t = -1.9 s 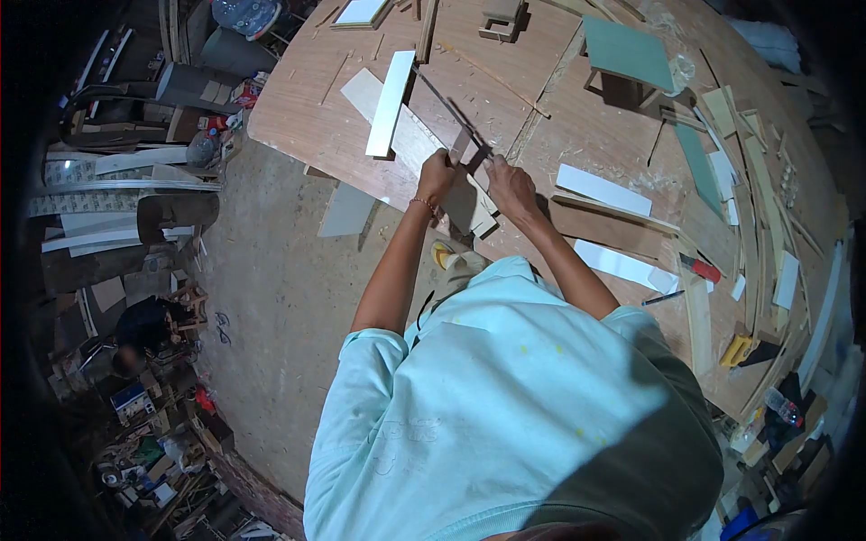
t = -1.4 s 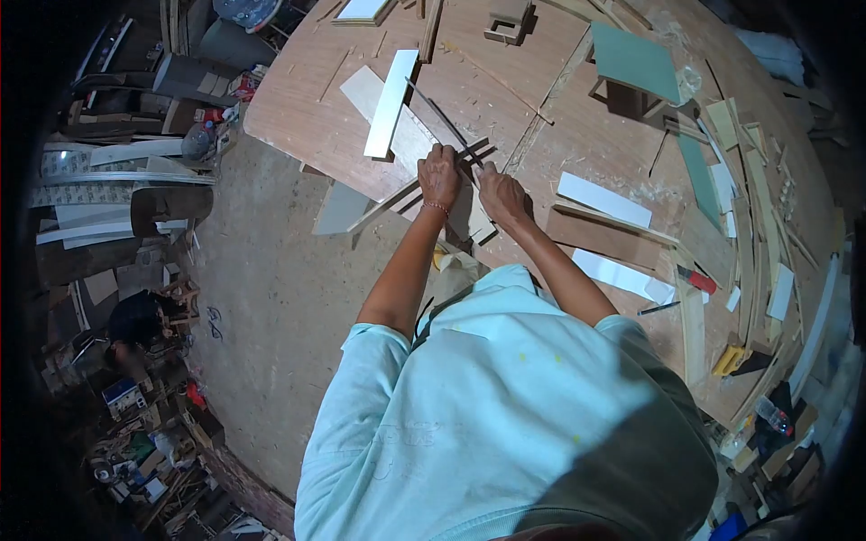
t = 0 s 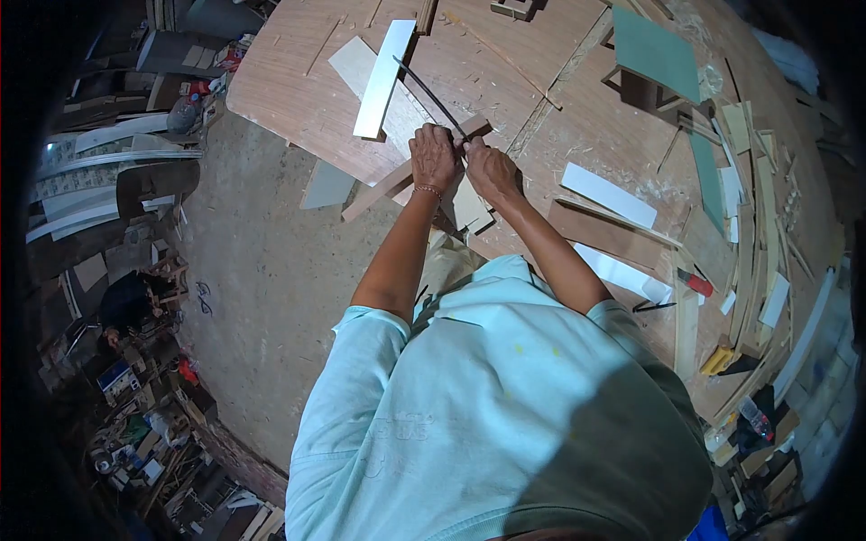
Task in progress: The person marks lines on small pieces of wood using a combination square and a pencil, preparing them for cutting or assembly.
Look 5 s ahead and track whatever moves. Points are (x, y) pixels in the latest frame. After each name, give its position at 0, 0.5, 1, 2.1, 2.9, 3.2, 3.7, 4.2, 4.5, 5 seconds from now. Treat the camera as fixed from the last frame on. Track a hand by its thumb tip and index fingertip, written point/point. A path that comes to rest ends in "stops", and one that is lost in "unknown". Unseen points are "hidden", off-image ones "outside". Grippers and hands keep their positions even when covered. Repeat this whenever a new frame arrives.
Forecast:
narrow hand saw with black handle: (448, 116) (446, 118) (456, 128) (450, 134) (435, 119) (445, 117) (450, 129) (450, 128) (439, 118) (439, 118)
right hand: (469, 146)/(478, 151) (473, 152)/(482, 157) (480, 158)/(487, 163) (478, 162)/(485, 164) (460, 139)/(467, 144) (463, 148)/(469, 152) (478, 164)/(484, 167) (474, 158)/(481, 164) (469, 153)/(475, 156) (463, 143)/(468, 147)

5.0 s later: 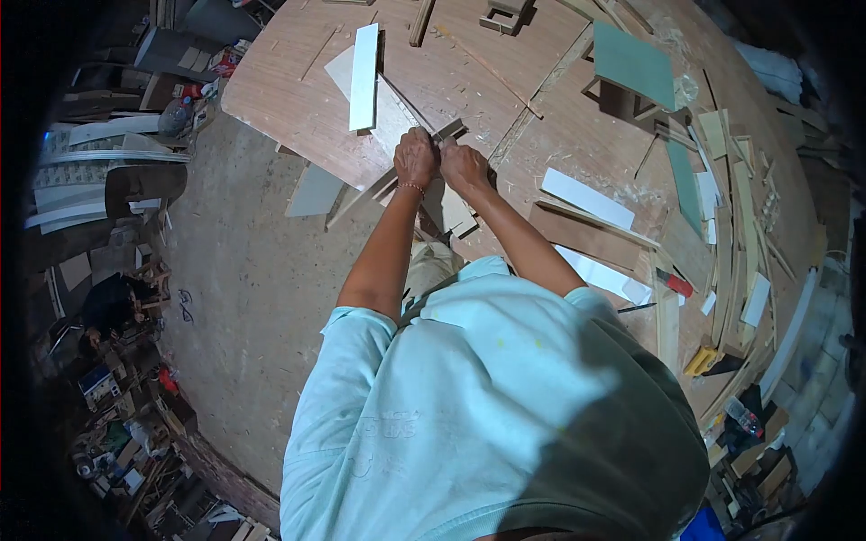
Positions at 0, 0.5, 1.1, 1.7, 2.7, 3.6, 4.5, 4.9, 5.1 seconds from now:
narrow hand saw with black handle: (426, 124) (424, 125) (429, 129) (413, 118) (416, 120) (421, 126) (432, 138) (431, 143) (436, 148)
long brown wooden strip: (392, 174) (391, 178) (390, 179) (387, 177) (385, 178) (389, 177) (390, 186) stops
right hand: (448, 149)/(453, 153) (446, 149)/(453, 151) (446, 149)/(455, 152) (438, 146)/(449, 149) (441, 147)/(451, 149) (444, 149)/(453, 155) (463, 166)/(470, 170) (462, 168)/(468, 174) (464, 178)/(472, 182)

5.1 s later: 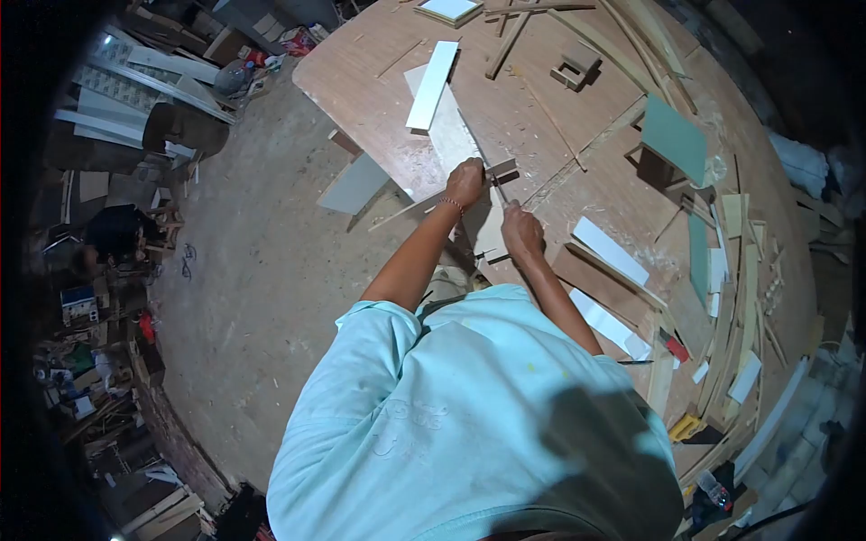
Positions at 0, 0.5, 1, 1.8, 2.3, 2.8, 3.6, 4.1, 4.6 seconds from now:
narrow hand saw with black handle: (490, 173) (499, 158) (505, 173) (491, 158) (492, 160) (486, 154) (485, 154) (487, 157) (492, 166)
long brown wooden strip: (436, 197) (443, 194) (456, 214) (439, 188) stops
left hand: (484, 177)/(479, 172) (492, 167)/(487, 164) (501, 193)/(491, 187) (486, 168)/(478, 164) stops
right hand: (509, 206)/(513, 212) (514, 188)/(520, 192) (518, 212)/(523, 216) (505, 186)/(512, 193) (506, 186)/(512, 193) (502, 181)/(507, 187) (498, 179)/(505, 185) (502, 186)/(507, 192) (505, 193)/(510, 198)

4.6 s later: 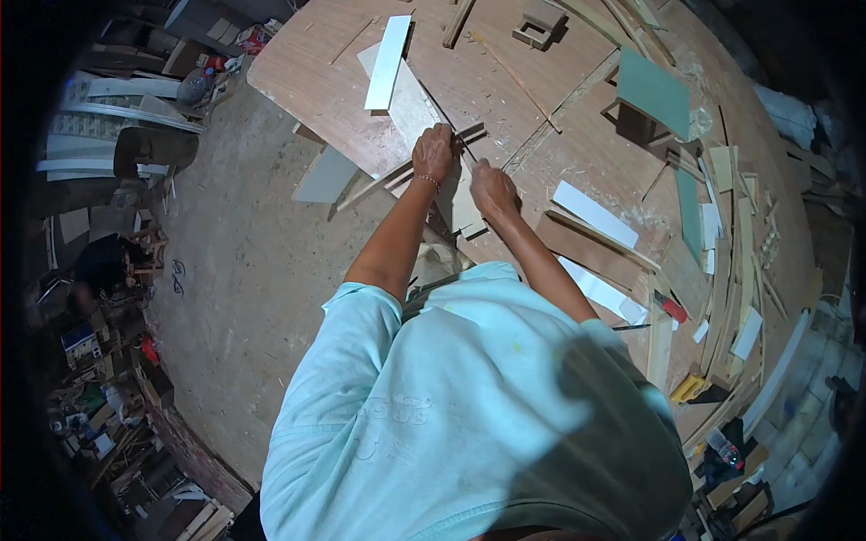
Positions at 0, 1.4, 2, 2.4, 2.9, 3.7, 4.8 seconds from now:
narrow hand saw with black handle: (459, 138) (459, 136) (453, 126) (465, 132) (471, 133) (481, 112) (543, 133)
long brown wooden strip: (406, 168) (409, 165) (411, 171) (411, 165) (417, 170) (407, 163) (446, 166)
left hand: (456, 143)/(446, 138) (456, 151)/(452, 145) (458, 141)/(449, 139) (461, 144)/(453, 138) (464, 149)/(458, 143) (461, 144)/(454, 139) (512, 127)/(514, 118)
right hand: (475, 165)/(482, 170) (473, 163)/(479, 171) (476, 159)/(488, 162) (480, 167)/(487, 169) (485, 163)/(493, 169) (489, 150)/(498, 136) (519, 155)/(519, 158)

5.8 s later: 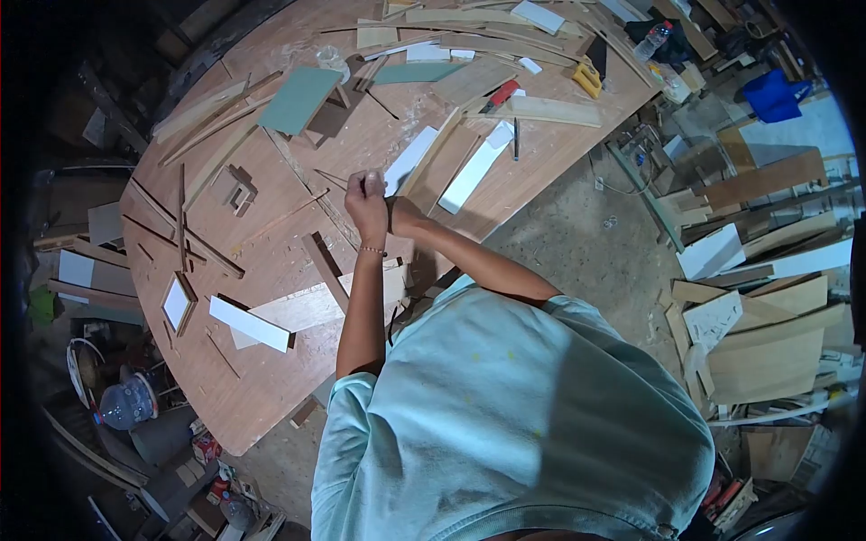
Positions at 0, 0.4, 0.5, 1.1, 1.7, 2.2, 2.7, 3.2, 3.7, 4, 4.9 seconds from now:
small wooden offcut: (375, 179) (411, 117) (446, 105) (484, 97) (455, 117) (398, 240) (382, 307) (378, 287) (383, 283) stops
red utility knife: (501, 95) (501, 95) (501, 95) (501, 95) (477, 90) (416, 210) (399, 271) (402, 268) stops
left hand: (372, 172)/(375, 176) (413, 113)/(415, 115) (444, 102)/(444, 104) (484, 98)/(483, 98) (452, 118)/(454, 118) (395, 240)/(391, 234) (391, 306)/(375, 306) (379, 291)/(370, 292) (379, 293)/(370, 288) (388, 291)/(378, 286) (386, 295)/(373, 287)
right hand: (372, 221)/(379, 218) (418, 157)/(418, 158) (463, 120)/(463, 119) (504, 99)/(490, 93) (482, 98)/(477, 82) (431, 209)/(419, 206) (403, 283)/(405, 273) (404, 275)/(413, 264) (402, 273)/(410, 260) (410, 268)/(418, 256) (407, 267)/(415, 257)

